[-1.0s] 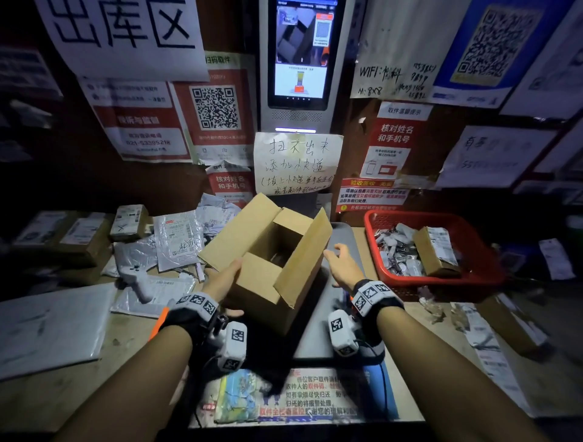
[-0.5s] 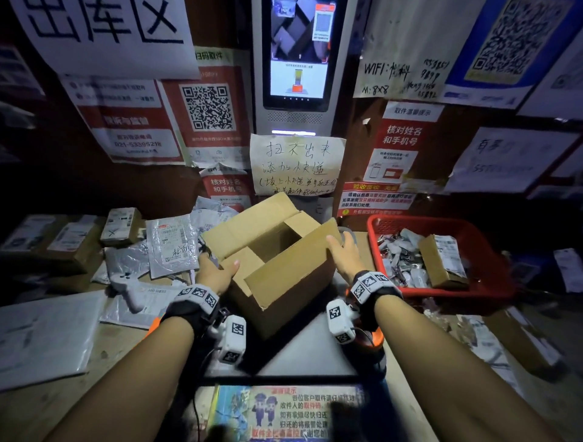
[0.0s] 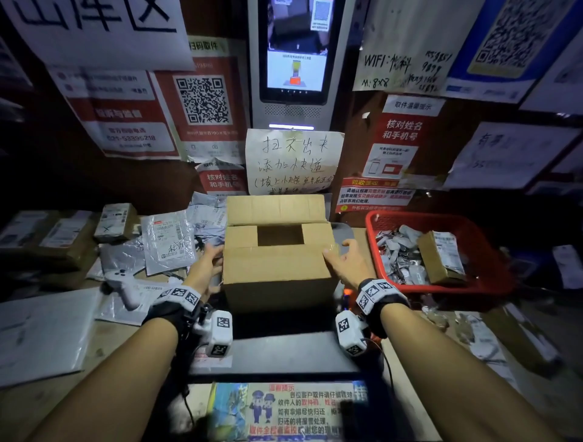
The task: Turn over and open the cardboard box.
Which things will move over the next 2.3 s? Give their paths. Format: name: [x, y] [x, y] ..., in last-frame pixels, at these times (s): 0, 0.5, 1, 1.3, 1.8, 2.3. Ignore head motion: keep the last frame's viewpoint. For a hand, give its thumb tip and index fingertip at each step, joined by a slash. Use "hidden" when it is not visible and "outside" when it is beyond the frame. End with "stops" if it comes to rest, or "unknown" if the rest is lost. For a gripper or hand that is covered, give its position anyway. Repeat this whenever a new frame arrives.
left hand: [216, 240]/[231, 245] [238, 266]/[228, 251] [239, 263]/[217, 248] [241, 261]/[218, 251] [242, 256]/[219, 249] [231, 268]/[213, 246]
right hand: [322, 246]/[338, 247] [323, 254]/[330, 256] [326, 249]/[330, 254] [326, 250]/[331, 257] [317, 252]/[333, 250] [313, 266]/[349, 246]

